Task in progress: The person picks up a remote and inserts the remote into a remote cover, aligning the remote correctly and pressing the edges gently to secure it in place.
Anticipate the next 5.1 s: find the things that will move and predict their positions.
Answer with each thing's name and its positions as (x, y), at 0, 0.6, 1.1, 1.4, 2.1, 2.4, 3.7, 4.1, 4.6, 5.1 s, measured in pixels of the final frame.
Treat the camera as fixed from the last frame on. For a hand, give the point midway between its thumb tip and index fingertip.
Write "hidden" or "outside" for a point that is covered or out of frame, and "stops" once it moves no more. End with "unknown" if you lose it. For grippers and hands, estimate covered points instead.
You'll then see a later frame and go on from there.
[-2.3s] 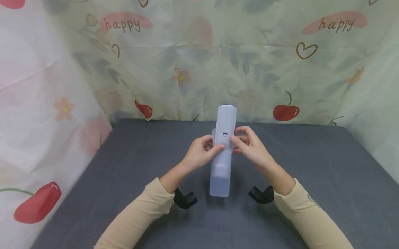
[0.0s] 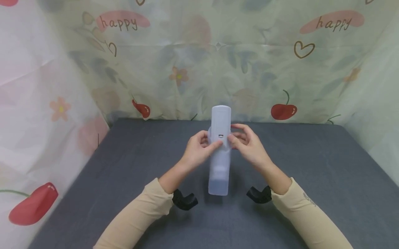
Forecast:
white remote control: (221, 142) (220, 141) (222, 143) (222, 145) (229, 140) (228, 140) (221, 144) stops
right hand: (228, 132) (230, 141) (231, 138) (230, 138) (234, 126) (232, 124) (224, 127) (226, 135) (229, 141) (230, 138)

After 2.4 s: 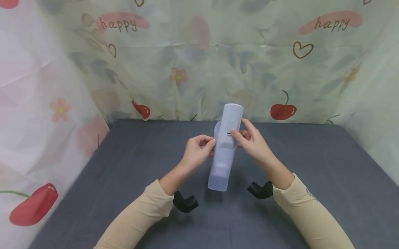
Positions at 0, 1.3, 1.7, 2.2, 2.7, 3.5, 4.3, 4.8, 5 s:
white remote control: (228, 140) (220, 145) (217, 144) (219, 144) (219, 146) (220, 145) (227, 143) (225, 145) (224, 146)
right hand: (231, 125) (223, 128) (225, 135) (229, 141) (229, 138) (228, 132) (232, 124) (229, 126) (227, 126)

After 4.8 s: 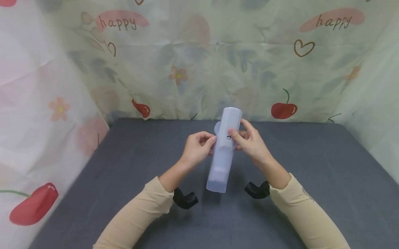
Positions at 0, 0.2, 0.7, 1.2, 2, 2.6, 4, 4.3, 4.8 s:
white remote control: (226, 145) (224, 145) (223, 145) (224, 147) (220, 145) (222, 147) (230, 136) (221, 152) (223, 150)
translucent silicone remote cover: (223, 158) (222, 158) (220, 158) (221, 159) (220, 156) (222, 159) (226, 144) (221, 143) (223, 144)
right hand: (229, 125) (228, 125) (226, 124) (228, 129) (229, 141) (232, 137) (231, 130) (226, 151) (228, 141)

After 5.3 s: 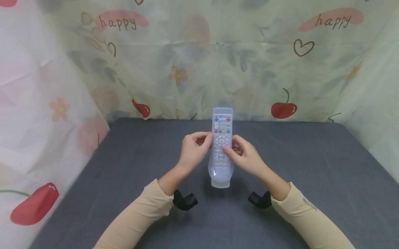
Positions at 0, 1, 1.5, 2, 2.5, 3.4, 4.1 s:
right hand: (223, 144) (222, 145) (220, 142) (226, 135) (228, 141) (222, 142) (223, 141)

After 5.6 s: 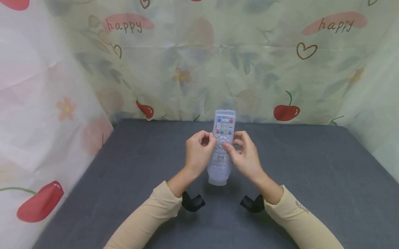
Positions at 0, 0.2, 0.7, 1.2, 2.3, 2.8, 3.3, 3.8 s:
left hand: (214, 137) (214, 134) (218, 131) (219, 132) (215, 127) (217, 126) (213, 130) (213, 134)
right hand: (227, 141) (227, 139) (226, 138) (230, 132) (226, 138) (223, 138) (226, 139) (227, 140)

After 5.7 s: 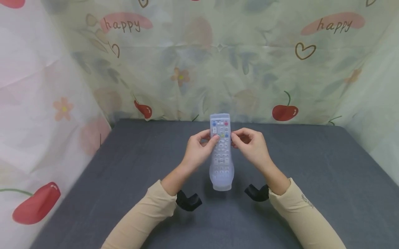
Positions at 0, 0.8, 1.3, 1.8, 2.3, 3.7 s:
white remote control: (221, 154) (218, 153) (217, 150) (218, 150) (220, 150) (226, 147)
right hand: (229, 136) (229, 140) (227, 138) (222, 141) (224, 141) (228, 137)

